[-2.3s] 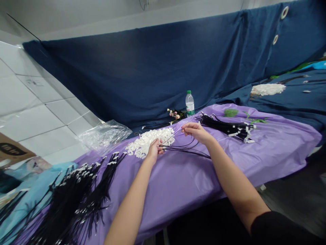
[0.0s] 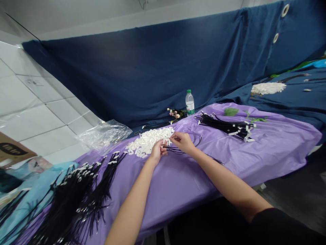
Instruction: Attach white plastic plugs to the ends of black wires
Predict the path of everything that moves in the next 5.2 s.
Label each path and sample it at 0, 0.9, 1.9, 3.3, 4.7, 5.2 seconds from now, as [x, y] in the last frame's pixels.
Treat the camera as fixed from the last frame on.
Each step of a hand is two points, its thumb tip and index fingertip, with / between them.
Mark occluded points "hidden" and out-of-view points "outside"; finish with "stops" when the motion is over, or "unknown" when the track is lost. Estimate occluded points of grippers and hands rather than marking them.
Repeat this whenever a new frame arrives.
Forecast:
left hand: [165, 139]/[165, 144] [168, 140]/[167, 145] [160, 134]/[161, 140] [165, 137]/[166, 143] stops
right hand: [171, 138]/[172, 141] [171, 140]/[169, 141] [175, 136]/[176, 130] [176, 134]/[173, 137] [178, 151]/[176, 151] [175, 158]/[172, 154]

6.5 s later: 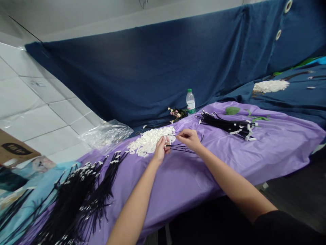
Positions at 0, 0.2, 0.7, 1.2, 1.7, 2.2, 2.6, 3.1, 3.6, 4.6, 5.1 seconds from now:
bunch of black wires with white plugs: [183, 148] [183, 148] [183, 148] [183, 148] [183, 148] [183, 148] [183, 148] [183, 149] [184, 151] [184, 147] [186, 139]
left hand: [166, 136]/[167, 141] [167, 136]/[168, 141] [167, 136]/[168, 141] [167, 136]/[168, 141] [167, 136]/[168, 141] [167, 136]/[168, 141] [168, 136]/[169, 142] [168, 137]/[170, 143] [171, 138]/[171, 144] [167, 135]/[169, 141] [170, 122]/[173, 129]
right hand: [177, 136]/[179, 140] [177, 136]/[179, 140] [178, 134]/[177, 139] [178, 134]/[180, 138] [177, 134]/[179, 138] [177, 135]/[179, 139] [177, 134]/[178, 139] [175, 137]/[174, 136] [174, 137]/[172, 138] [181, 145]/[180, 143] [189, 141]/[189, 142]

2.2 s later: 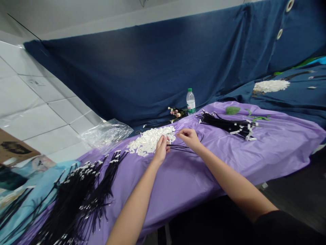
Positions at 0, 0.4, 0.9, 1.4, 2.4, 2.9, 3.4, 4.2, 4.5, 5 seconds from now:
bunch of black wires with white plugs: [183, 148] [183, 148] [183, 149] [184, 151] [184, 147] [186, 138] [184, 157] [187, 154] [189, 158] [190, 158]
left hand: [167, 135]/[168, 140] [167, 136]/[169, 141] [168, 136]/[170, 142] [171, 138]/[171, 144] [167, 135]/[169, 140] [171, 122]/[173, 129] [170, 125]/[173, 136] [172, 124]/[173, 132] [176, 126]/[176, 135] [176, 128]/[177, 135]
right hand: [177, 134]/[179, 138] [177, 134]/[178, 138] [175, 136]/[174, 135] [174, 136]/[172, 138] [181, 144]/[180, 142] [189, 140]/[189, 141] [206, 139]/[198, 142] [192, 142]/[193, 136] [183, 150]/[183, 149] [186, 143]/[189, 147]

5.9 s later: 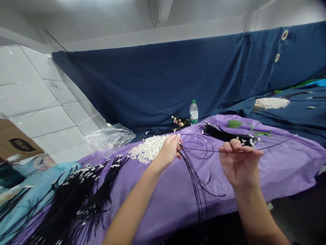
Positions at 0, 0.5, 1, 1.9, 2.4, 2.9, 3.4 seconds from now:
bunch of black wires with white plugs: [193, 165] [197, 170] [197, 171] [197, 173] [197, 173] [200, 178] [200, 179]
left hand: [181, 138]/[181, 144] [187, 142]/[188, 150] [188, 143]/[187, 152] [189, 143]/[189, 154] [190, 143]/[190, 155] [196, 149]/[194, 160] [196, 149]/[194, 160]
right hand: [255, 152]/[242, 150] [210, 154]/[210, 159] [211, 154]/[211, 159] [213, 151]/[212, 159] [207, 153]/[205, 152] [205, 155]/[202, 153] [204, 155]/[200, 155]

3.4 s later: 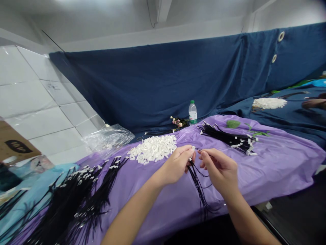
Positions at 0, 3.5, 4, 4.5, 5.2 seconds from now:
bunch of black wires with white plugs: [199, 180] [172, 164] [171, 162] [175, 158] [180, 164]
left hand: [194, 150]/[193, 161] [156, 131]/[157, 140] [152, 129]/[154, 138] [154, 129]/[156, 137] [168, 133]/[168, 142]

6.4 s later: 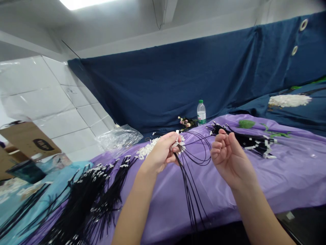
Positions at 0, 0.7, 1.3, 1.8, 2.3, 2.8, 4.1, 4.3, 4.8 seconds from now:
bunch of black wires with white plugs: [188, 167] [191, 170] [198, 176] [199, 178] [198, 178] [199, 181] [199, 186] [199, 187] [194, 170]
left hand: [180, 134]/[181, 141] [183, 135]/[184, 144] [192, 141]/[192, 152] [193, 144]/[194, 156] [193, 145]/[191, 159] [196, 147]/[196, 160] [202, 158]/[194, 170] [202, 155]/[196, 167] [179, 132]/[179, 141]
right hand: [230, 132]/[221, 131] [273, 124]/[267, 124] [210, 149]/[213, 152] [211, 152]/[215, 154] [211, 157]/[214, 158] [214, 154]/[214, 154] [208, 159]/[208, 160] [208, 158]/[207, 157] [199, 166]/[196, 166]

